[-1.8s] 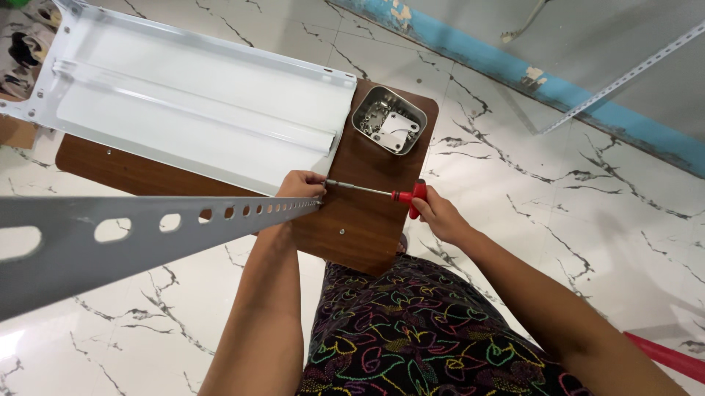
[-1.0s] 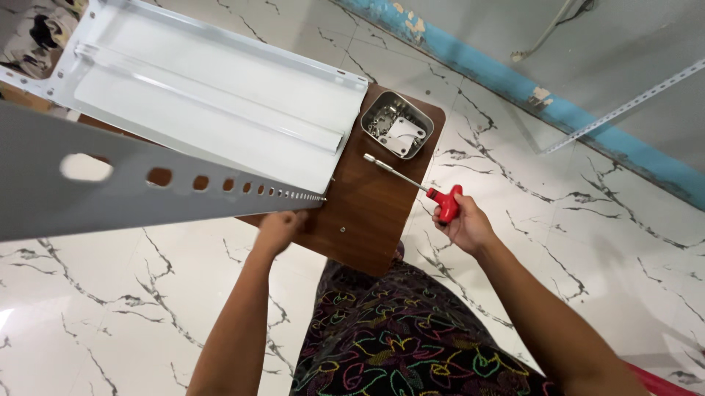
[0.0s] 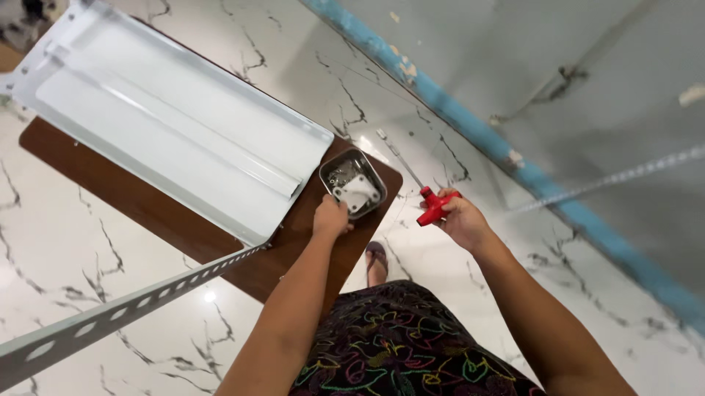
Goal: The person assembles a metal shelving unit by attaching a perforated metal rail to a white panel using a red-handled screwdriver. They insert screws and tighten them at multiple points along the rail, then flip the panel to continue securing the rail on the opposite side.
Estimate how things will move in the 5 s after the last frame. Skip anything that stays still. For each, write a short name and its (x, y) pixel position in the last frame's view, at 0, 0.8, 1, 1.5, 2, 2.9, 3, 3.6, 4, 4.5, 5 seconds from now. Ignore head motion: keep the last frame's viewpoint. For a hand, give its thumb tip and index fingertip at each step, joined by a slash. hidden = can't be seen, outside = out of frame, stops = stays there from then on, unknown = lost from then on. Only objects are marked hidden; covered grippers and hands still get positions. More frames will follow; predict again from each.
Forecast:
red T-handle socket screwdriver: (421, 187) (303, 153) (306, 149) (310, 172) stops
metal tin of bolts and corner plates: (352, 184) (267, 177) (270, 176) (248, 203) stops
white shelf panel with attached rails: (176, 130) (176, 130) (176, 130) (235, 142) (241, 134) (254, 139) (256, 139) (240, 128) (228, 147) stops
loose perforated metal rail: (628, 174) (628, 174) (628, 174) (628, 174) (628, 174) (628, 174) (628, 174) (628, 174) (628, 174) (628, 174) outside
left hand: (343, 201)/(337, 205) (278, 190)/(290, 195) (288, 185)/(272, 203) (307, 244)/(275, 260) (244, 272)/(225, 278) (310, 276)/(295, 266) (318, 273)/(308, 263) (347, 253)/(337, 242) (474, 248)/(463, 232) (622, 222)/(603, 213) (646, 204)/(628, 198)
right hand: (445, 209)/(441, 198) (323, 146)/(323, 132) (331, 142)/(327, 129) (366, 142)/(366, 135) (358, 195)/(359, 188) (349, 230)/(357, 231) (349, 237)/(358, 238) (426, 235)/(432, 241) (573, 264)/(570, 271) (698, 257)/(699, 255) outside

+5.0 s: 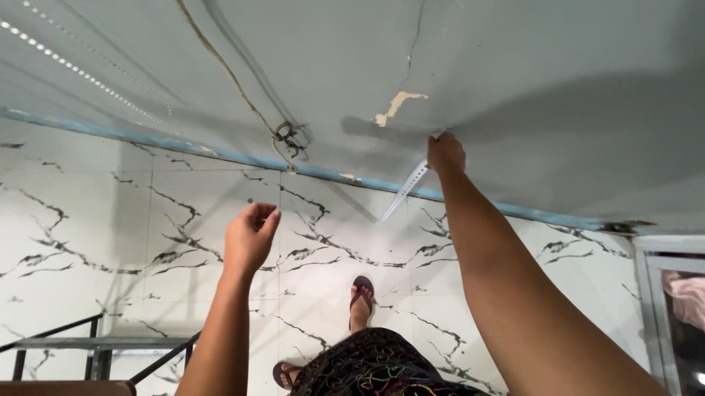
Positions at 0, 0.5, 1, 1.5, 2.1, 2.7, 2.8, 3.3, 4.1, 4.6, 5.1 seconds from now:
loose perforated metal rail: (413, 179) (357, 200) (258, 227) (245, 240) (114, 265) outside outside outside outside outside outside
left hand: (277, 212)/(272, 209) (341, 238)/(314, 202) (280, 256)/(274, 258) (233, 297)/(217, 282) (75, 386)/(57, 392) outside outside outside outside outside outside
right hand: (432, 136)/(439, 146) (351, 192)/(356, 190) (238, 146)/(230, 160) (237, 207)/(245, 207) (72, 217)/(90, 212) outside outside outside outside outside outside

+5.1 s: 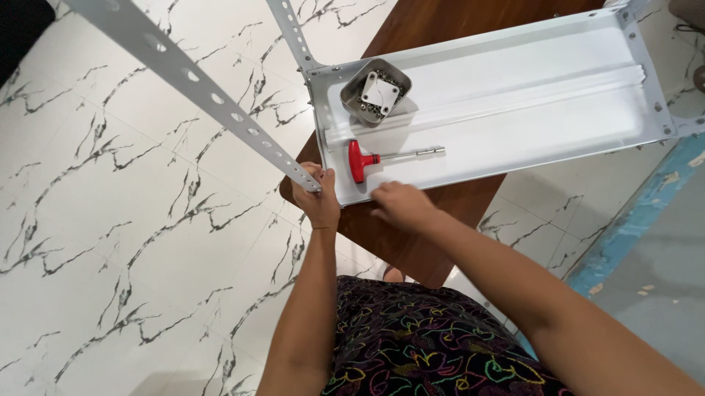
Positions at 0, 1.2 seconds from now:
loose perforated metal rail: (226, 112) (247, 129)
left hand: (331, 172)/(320, 177) (345, 195)/(325, 195)
right hand: (375, 214)/(377, 198) (399, 141)/(391, 134)

